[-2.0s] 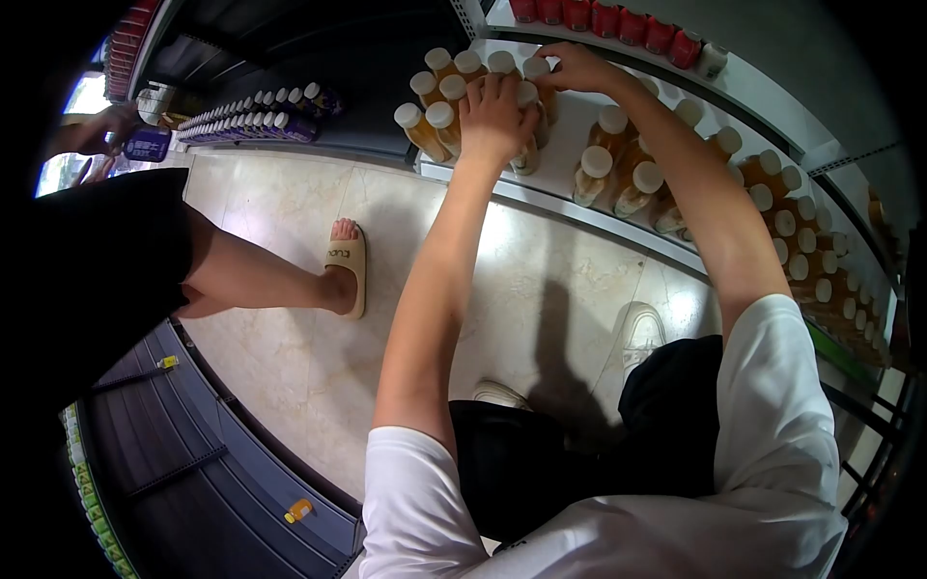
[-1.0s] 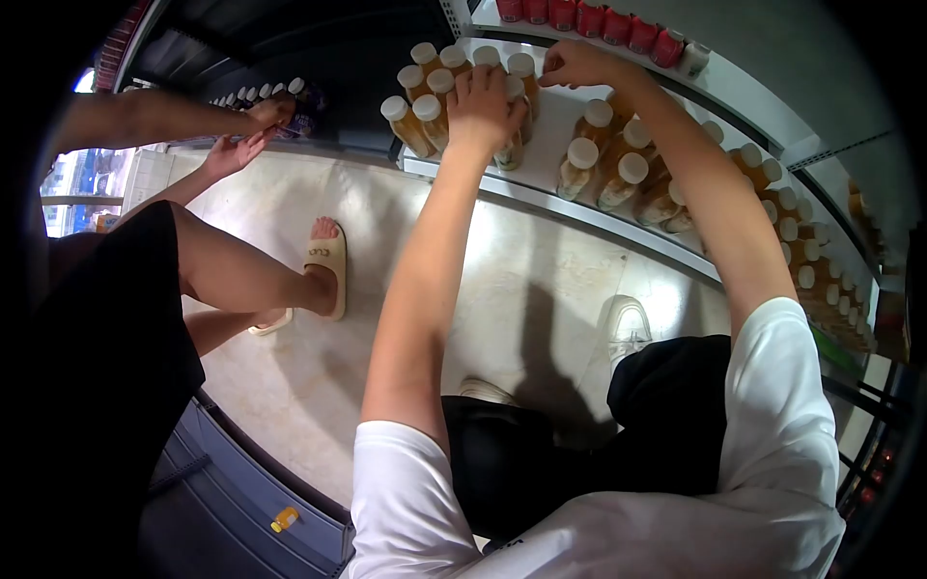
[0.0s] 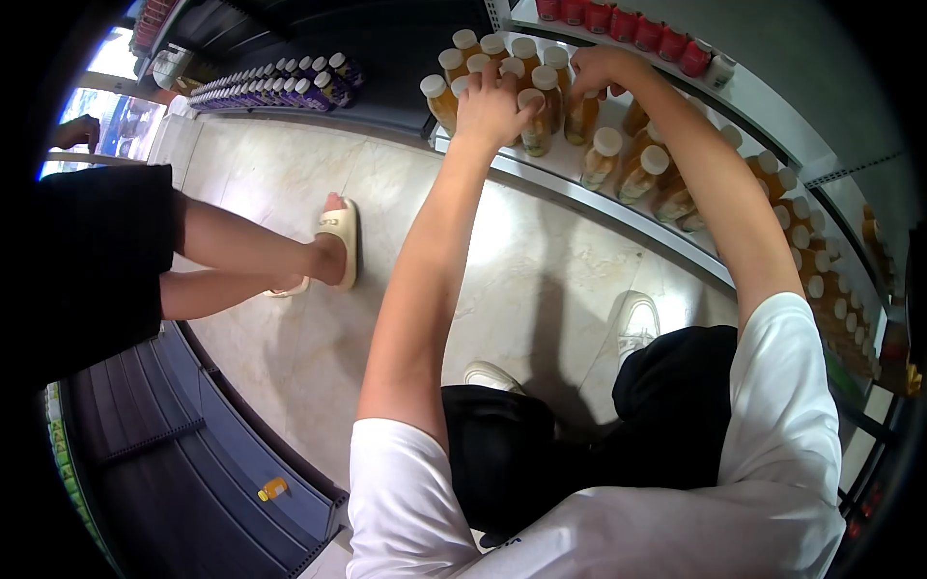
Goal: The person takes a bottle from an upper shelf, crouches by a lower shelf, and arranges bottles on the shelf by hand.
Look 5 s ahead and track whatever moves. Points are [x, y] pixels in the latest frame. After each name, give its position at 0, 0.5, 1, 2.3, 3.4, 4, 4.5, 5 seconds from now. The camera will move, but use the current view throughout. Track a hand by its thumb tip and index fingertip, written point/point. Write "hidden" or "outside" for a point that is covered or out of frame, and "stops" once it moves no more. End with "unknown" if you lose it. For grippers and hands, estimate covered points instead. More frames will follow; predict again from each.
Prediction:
white-capped amber tea bottle: [603, 158] [603, 158] [603, 158] [570, 136] stops
white-capped amber tea bottle: hidden hidden [635, 112] hidden [642, 108] [596, 86] [598, 81] [588, 66]
left hand: [539, 103]/[513, 80] [533, 99]/[518, 76] [530, 89]/[519, 70] [539, 98]/[531, 75] [573, 127]/[569, 87] [569, 132]/[564, 78] [574, 133]/[570, 84] [583, 115]/[567, 64]
right hand: [579, 100]/[590, 87] [573, 103]/[587, 89] [592, 128]/[607, 104] [568, 131]/[560, 96] [645, 88]/[652, 75] [605, 77]/[608, 69] [593, 67]/[597, 57] [574, 51]/[581, 35]

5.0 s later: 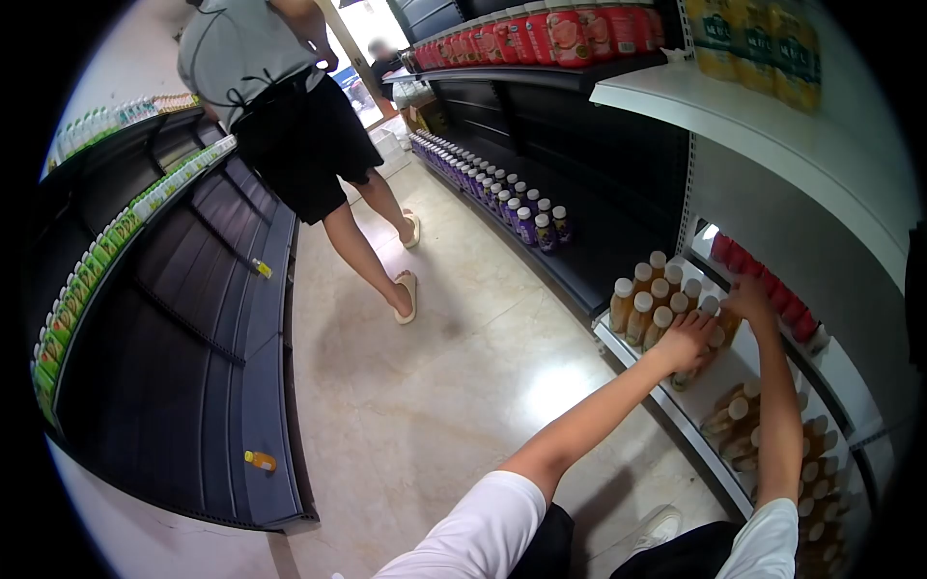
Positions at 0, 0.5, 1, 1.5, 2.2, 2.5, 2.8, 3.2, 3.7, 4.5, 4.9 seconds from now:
left hand: [708, 359]/[715, 318] [713, 332]/[715, 298] [733, 327]/[726, 295] [740, 324]/[726, 296] [729, 324]/[720, 297] [727, 331]/[721, 302] [723, 331]/[719, 301] [726, 339]/[721, 303] [720, 311]/[725, 302] [717, 306]/[719, 302] [738, 367]/[744, 355]
right hand: [724, 306]/[733, 295] [717, 300]/[728, 288] [729, 311]/[727, 295] [727, 297]/[739, 280] [718, 296]/[730, 283] [721, 307]/[732, 292] [723, 316]/[735, 305] [723, 328]/[728, 312] [725, 332]/[729, 317] [724, 332]/[730, 317] [749, 390]/[750, 369]

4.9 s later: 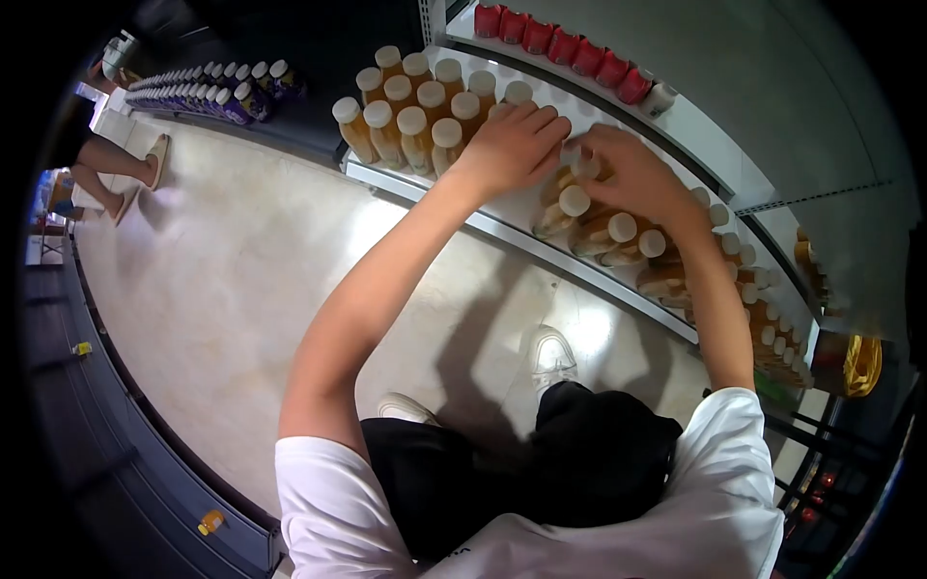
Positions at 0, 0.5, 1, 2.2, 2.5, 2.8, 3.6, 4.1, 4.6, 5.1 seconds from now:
white-capped amber tea bottle: [562, 211] [552, 206] [518, 177] [515, 176] [515, 176] [515, 176] [522, 178] [515, 177] stops
white-capped amber tea bottle: [574, 175] [574, 175] [574, 175] [574, 175] [574, 175] [574, 175] [574, 175] [562, 184] [555, 158] [533, 139]
left hand: [553, 150]/[558, 131] [533, 215]/[525, 183] [531, 212]/[521, 205] [532, 250]/[534, 233] [539, 274]/[538, 254] [536, 275]/[542, 265] [537, 223]/[549, 185] [535, 217]/[537, 174] [542, 220]/[531, 188] [542, 224]/[536, 178]
right hand: [585, 178]/[574, 148] [557, 207]/[557, 178] [512, 178]/[522, 150] [539, 199]/[521, 142] unknown

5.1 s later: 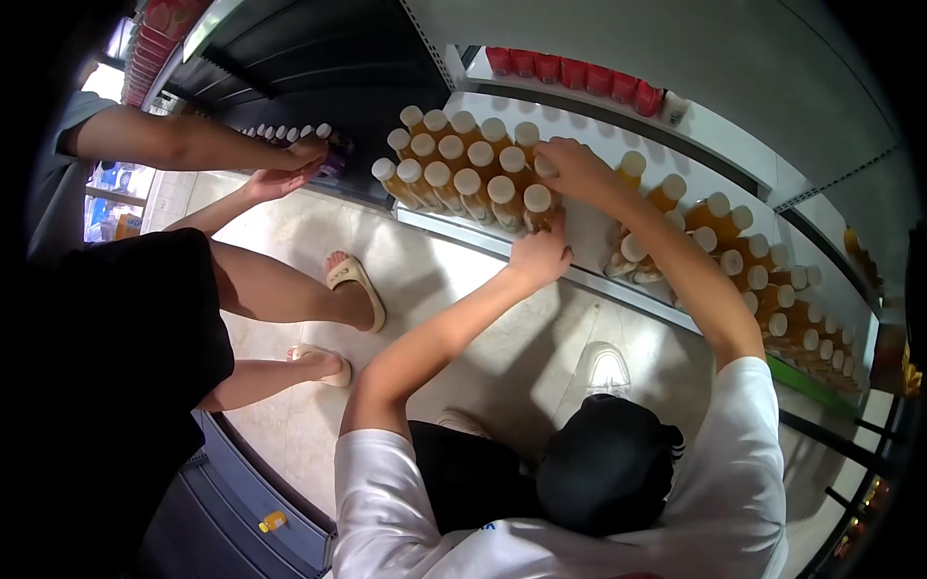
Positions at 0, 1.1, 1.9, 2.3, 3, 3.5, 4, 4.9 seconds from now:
white-capped amber tea bottle: [539, 210] [538, 211] [533, 214] [503, 207] stops
white-capped amber tea bottle: [627, 172] [627, 172] [613, 190] [602, 180] [556, 146] stops
white-capped amber tea bottle: hidden hidden [627, 223] [627, 223] [631, 223] [634, 222] [597, 207] [583, 188]
left hand: [566, 251]/[557, 208] [561, 252]/[557, 222] [554, 262]/[554, 236] [592, 251]/[591, 214] [601, 196]/[570, 160] [623, 237]/[629, 225] [597, 269]/[597, 236] [579, 286]/[581, 267]
right hand: [545, 180]/[538, 155] [533, 183]/[554, 164] [603, 168]/[611, 143] [600, 167]/[610, 147] [547, 152]/[550, 133] [642, 201]/[650, 188] [597, 202]/[610, 181] [619, 262]/[630, 232]

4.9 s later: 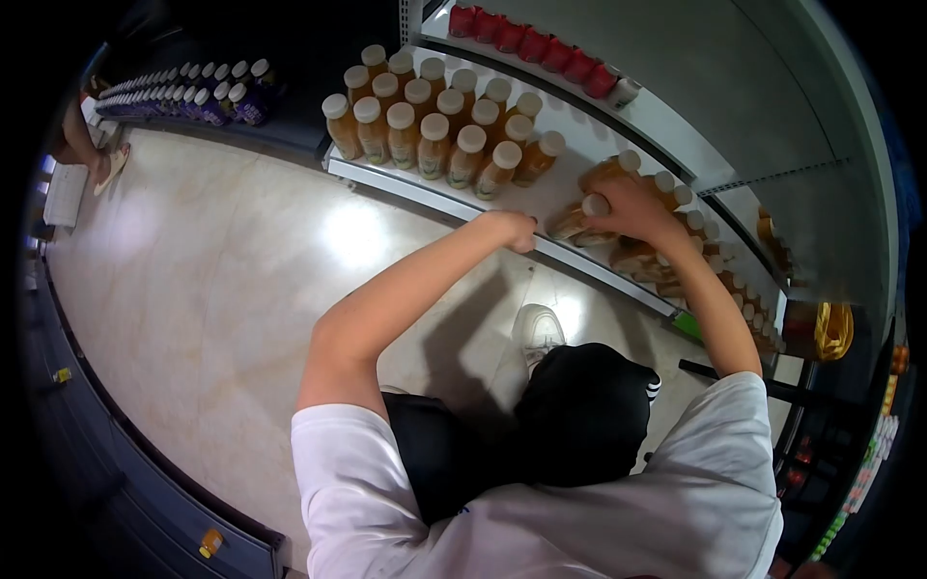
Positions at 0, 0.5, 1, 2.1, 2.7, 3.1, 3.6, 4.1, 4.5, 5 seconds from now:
white-capped amber tea bottle: [578, 217] [529, 186] stops
white-capped amber tea bottle: [611, 171] [611, 171] [611, 171] [563, 127] [553, 128] stops
white-capped amber tea bottle: hidden hidden hidden hidden hidden [605, 178] [577, 148] [580, 151] [584, 144] [584, 144]
left hand: [531, 245]/[528, 228] [527, 250]/[524, 223] [531, 239]/[533, 204] [598, 181]/[565, 148] [601, 210]/[583, 176] [576, 222]/[578, 183] [575, 215]/[570, 176] [579, 217]/[581, 181] [570, 227]/[577, 193] [567, 236]/[574, 203]
right hand: [586, 221]/[595, 195] [525, 184]/[559, 180] [604, 215]/[616, 188] [565, 123]/[579, 114] [576, 123]/[581, 114] [619, 164]/[630, 154] [579, 138]/[592, 130] [568, 145]/[592, 142] [601, 171]/[620, 159] [610, 193]/[615, 172]

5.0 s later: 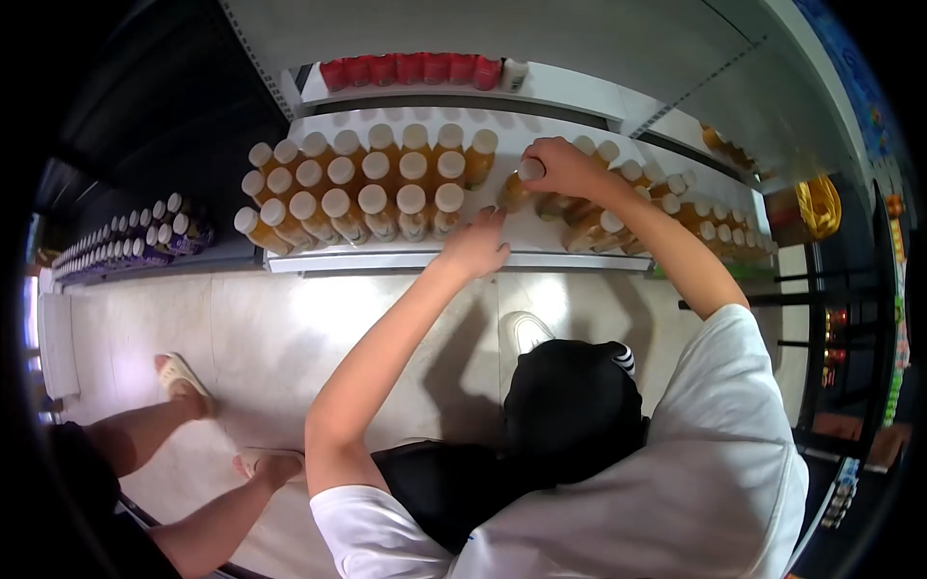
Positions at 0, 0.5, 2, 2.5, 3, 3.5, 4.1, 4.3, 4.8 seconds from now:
white-capped amber tea bottle: [520, 184] [480, 183] [482, 175] stops
white-capped amber tea bottle: hidden hidden [537, 211] [482, 216] stops
white-capped amber tea bottle: hidden hidden hidden [604, 224] [600, 229] [549, 216] [517, 214] stops
white-capped amber tea bottle: hidden hidden [572, 160] [572, 160] [572, 160] [572, 160] [572, 160] [572, 160] [520, 168]
left hand: [503, 246]/[499, 210] [497, 255]/[493, 212] [518, 274]/[521, 247] [502, 264]/[485, 241] [499, 261]/[490, 227] [498, 257]/[490, 222] [520, 257]/[516, 232] [523, 259]/[522, 227] [524, 260]/[523, 226]
right hand: [527, 187]/[526, 162] [468, 182]/[498, 173] [540, 211]/[546, 191] [480, 226]/[485, 195] [611, 239]/[610, 209] [549, 218]/[559, 192] [514, 213]/[522, 187] [551, 164]/[563, 137] [523, 169]/[531, 150]

